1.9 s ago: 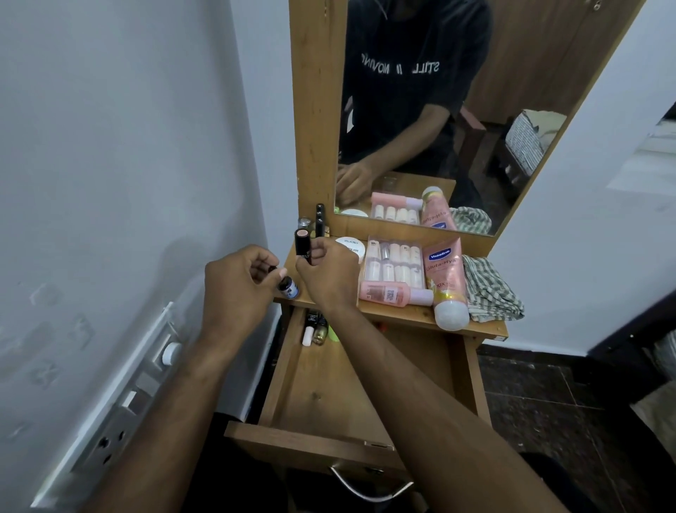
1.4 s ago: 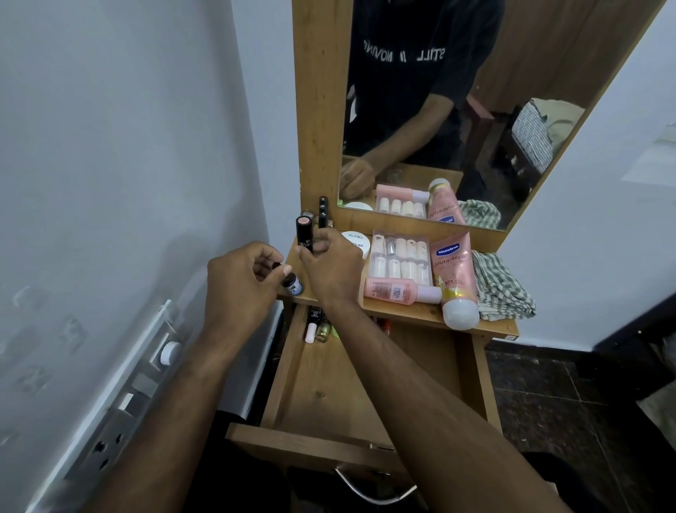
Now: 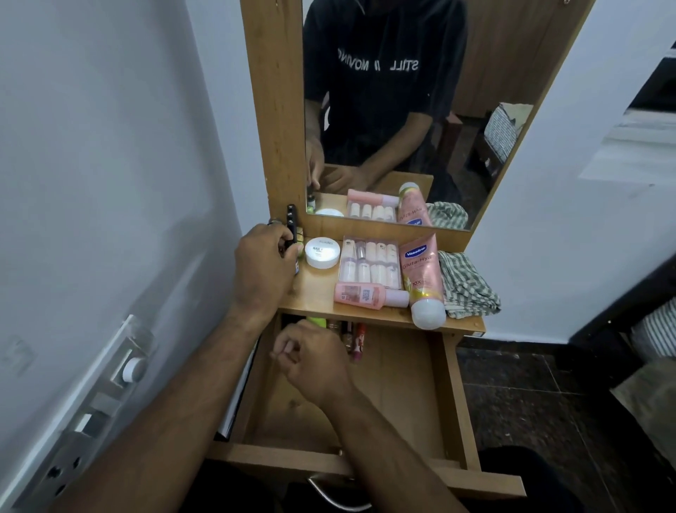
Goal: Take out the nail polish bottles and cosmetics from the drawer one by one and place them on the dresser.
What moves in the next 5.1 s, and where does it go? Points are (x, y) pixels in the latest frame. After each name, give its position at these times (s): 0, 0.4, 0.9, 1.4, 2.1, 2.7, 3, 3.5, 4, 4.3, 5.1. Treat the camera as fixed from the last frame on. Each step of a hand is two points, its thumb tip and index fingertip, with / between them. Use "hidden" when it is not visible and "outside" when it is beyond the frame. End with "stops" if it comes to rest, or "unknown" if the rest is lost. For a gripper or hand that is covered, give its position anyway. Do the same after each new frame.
lime green bottle: (317, 322) (317, 322) (314, 327) (311, 336) (261, 280) (268, 264) stops
pink lip balm with red cap: (358, 340) hidden hidden hidden hidden (357, 344) (358, 341) (346, 342) (333, 357) (333, 283) (303, 255)
left hand: (299, 244)/(291, 236) (290, 278)/(280, 263) (313, 337)/(306, 321) (320, 342)/(311, 323) (264, 271)/(255, 264) (277, 255)/(263, 250) (279, 252)/(262, 250) (274, 270)/(253, 258) (303, 322)/(302, 325) (317, 342)/(317, 345) (352, 345)/(346, 334)
right hand: (279, 354)/(277, 354) (316, 346)/(323, 339) (314, 340)/(323, 339) (311, 352)/(310, 330) (354, 348)/(350, 336) (357, 350)/(354, 337) (357, 357)/(359, 343) (350, 355)/(345, 348) (335, 361)/(328, 353) (331, 285)/(334, 276) (304, 260)/(299, 244)

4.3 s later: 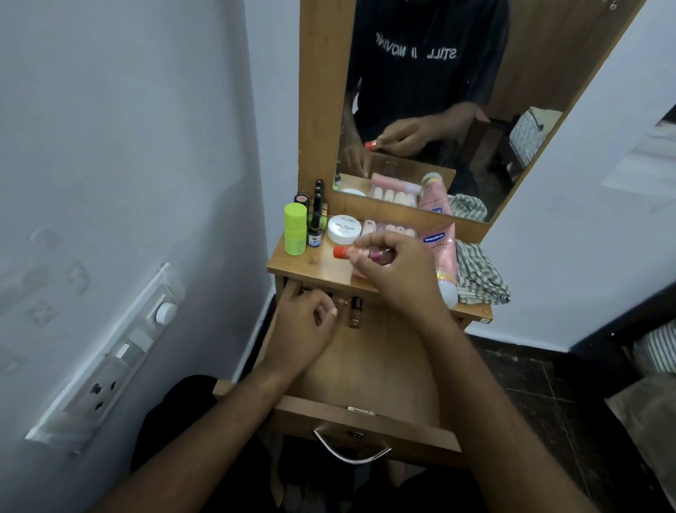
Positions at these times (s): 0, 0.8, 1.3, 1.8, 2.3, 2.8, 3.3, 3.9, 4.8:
pink lip balm with red cap: (357, 253) (327, 228) stops
nail polish with dark metallic cap: (356, 312) (356, 312) (359, 309) (353, 302) (345, 240) stops
nail polish with gold cap: (314, 306) (314, 306) (314, 306) hidden hidden hidden hidden hidden (310, 244)
peach nail polish with black cap: (341, 301) (341, 301) (341, 301) (341, 301) (341, 301) (341, 301) (338, 300) (335, 299) (357, 247)
left hand: (333, 309)/(333, 312) (363, 319)/(358, 309) (362, 314)/(357, 315) (343, 315)/(349, 303) (340, 259)/(337, 237) (329, 299)/(321, 295) (330, 295)/(330, 295) (333, 306)/(329, 311) (322, 250)/(312, 236)
right hand: (354, 255)/(357, 247) (328, 233)/(325, 217) (335, 220)/(347, 198) (391, 248)/(389, 242) (345, 242)/(349, 222) (340, 240)/(344, 218) (339, 302)/(338, 298) (342, 303)/(341, 290) (356, 244)/(360, 229)

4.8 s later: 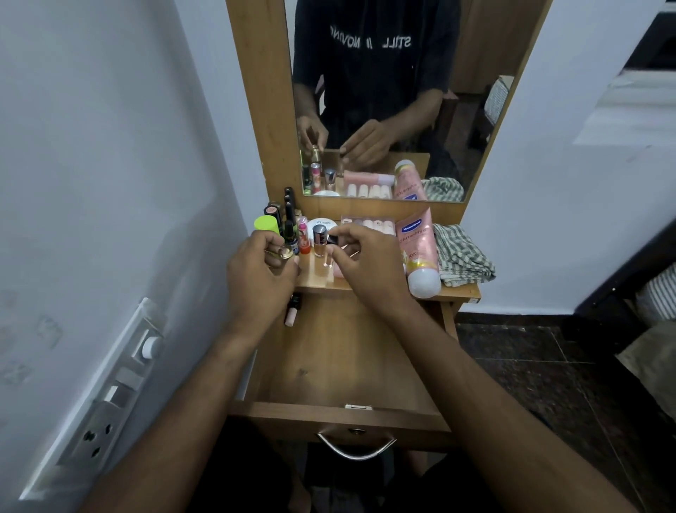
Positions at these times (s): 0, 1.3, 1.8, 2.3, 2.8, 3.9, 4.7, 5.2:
nail polish with gold cap: (286, 254) (303, 249) (304, 254) stops
dark nail polish with white cap: (293, 311) hidden hidden hidden (312, 309) (323, 252) stops
left hand: (297, 258)/(285, 247) (309, 257)/(294, 230) (311, 314)/(300, 308) (304, 309)/(308, 310) (317, 308)/(315, 308) (310, 300)/(311, 279) (311, 304)/(313, 283) (318, 312)/(322, 296)
right hand: (330, 247)/(332, 231) (333, 239)/(341, 215) (316, 354)/(318, 353) (326, 348)/(327, 345) (321, 330)/(315, 301) (319, 253)/(326, 244) (406, 271)/(411, 257) (446, 257)/(453, 235)

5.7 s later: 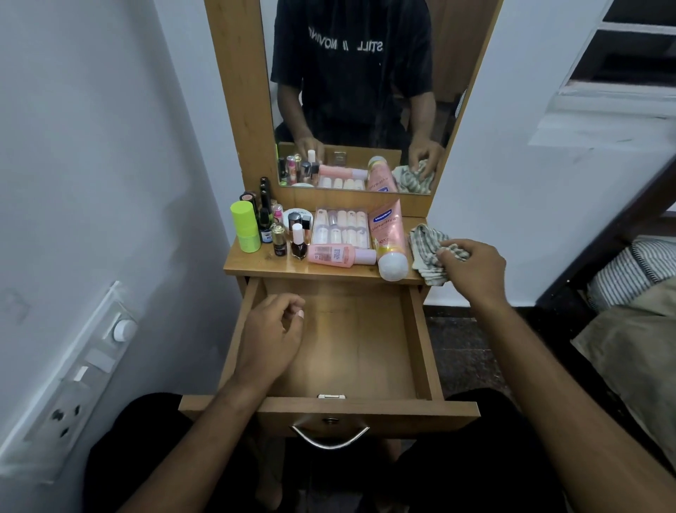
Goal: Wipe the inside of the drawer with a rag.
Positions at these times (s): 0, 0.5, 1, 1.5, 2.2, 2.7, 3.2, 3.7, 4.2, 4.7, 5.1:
green and white checked rag: (434, 253) (389, 330) (308, 325) (276, 319) (288, 313) (356, 313) (359, 332) (365, 390) (357, 393) (259, 393) (263, 394)
left hand: (298, 312)/(305, 304) (318, 346)/(319, 349) (320, 375)/(305, 388) (318, 384)/(308, 390) (319, 381)/(310, 390) (320, 368)/(313, 368) (321, 371)/(314, 370) (321, 376)/(313, 374) (274, 335)/(292, 319) (256, 307)/(264, 302) (254, 304)/(267, 303)
right hand: (445, 249)/(444, 243) (400, 318)/(394, 310) (312, 333)/(311, 313) (286, 335)/(269, 316) (309, 319)/(283, 307) (368, 313)/(362, 304) (377, 335)/(364, 323) (386, 391)/(369, 388) (377, 399)/(358, 393) (266, 389)/(274, 396) (265, 392)/(261, 386)

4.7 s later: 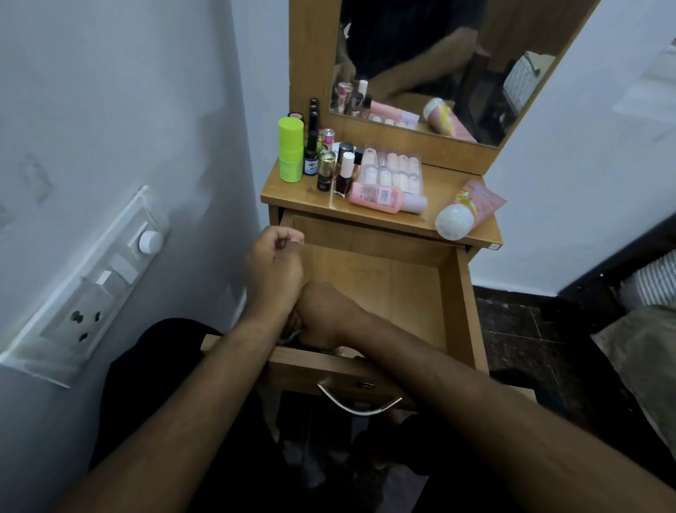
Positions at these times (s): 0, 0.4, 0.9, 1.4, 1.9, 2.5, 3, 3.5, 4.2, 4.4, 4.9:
green and white checked rag: (289, 331) (292, 334) (311, 335) (329, 337) (347, 338) (371, 259) (372, 306) (413, 352) (335, 340) (311, 339) (424, 358)
left hand: (295, 239)/(305, 235) (293, 236)/(309, 237) (291, 234)/(307, 236) (309, 244)/(319, 247) (331, 322)/(340, 324) (354, 268)/(360, 259) (364, 303)/(367, 291) (386, 346)/(387, 337) (323, 333)/(324, 332) (285, 318)/(288, 318) (397, 352)/(393, 344)
right hand: (295, 328)/(305, 337) (293, 332)/(289, 325) (313, 253)/(311, 253) (321, 275)/(317, 269) (353, 339)/(336, 331) (371, 278)/(357, 258) (378, 304)/(371, 289) (416, 335)/(387, 338) (343, 331)/(337, 338) (297, 330)/(296, 337) (409, 352)/(418, 364)

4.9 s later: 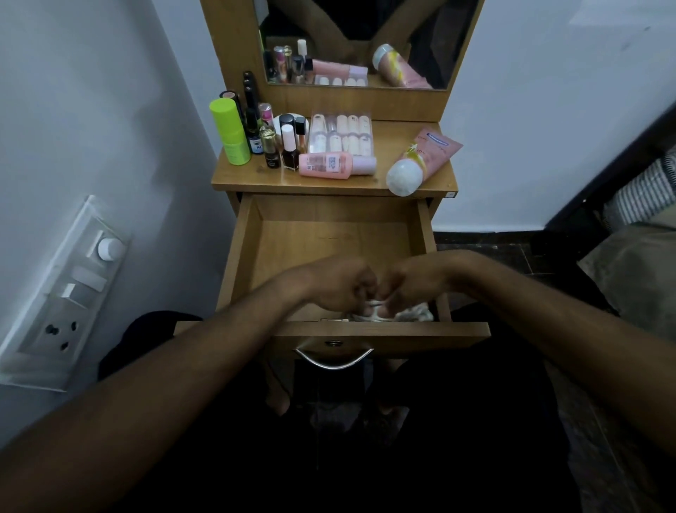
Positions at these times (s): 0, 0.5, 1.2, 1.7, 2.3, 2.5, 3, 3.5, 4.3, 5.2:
green and white checked rag: (389, 313) (409, 310) (300, 308) (276, 310) (417, 312) (403, 309) (400, 288) (431, 210) (429, 211) (430, 318)
left hand: (365, 312)/(361, 305) (386, 308)/(392, 299) (292, 307)/(295, 306) (270, 313)/(274, 311) (397, 310)/(403, 300) (400, 302)/(410, 290) (401, 291)/(400, 287) (377, 232)/(390, 219) (387, 238)/(395, 205) (370, 299)/(387, 292)
right hand: (374, 310)/(383, 320) (394, 303)/(396, 309) (304, 295)/(304, 305) (276, 301)/(279, 308) (408, 302)/(407, 308) (407, 299)/(395, 292) (396, 274)/(398, 270) (407, 256)/(404, 247) (398, 230)/(394, 222) (396, 306)/(391, 300)

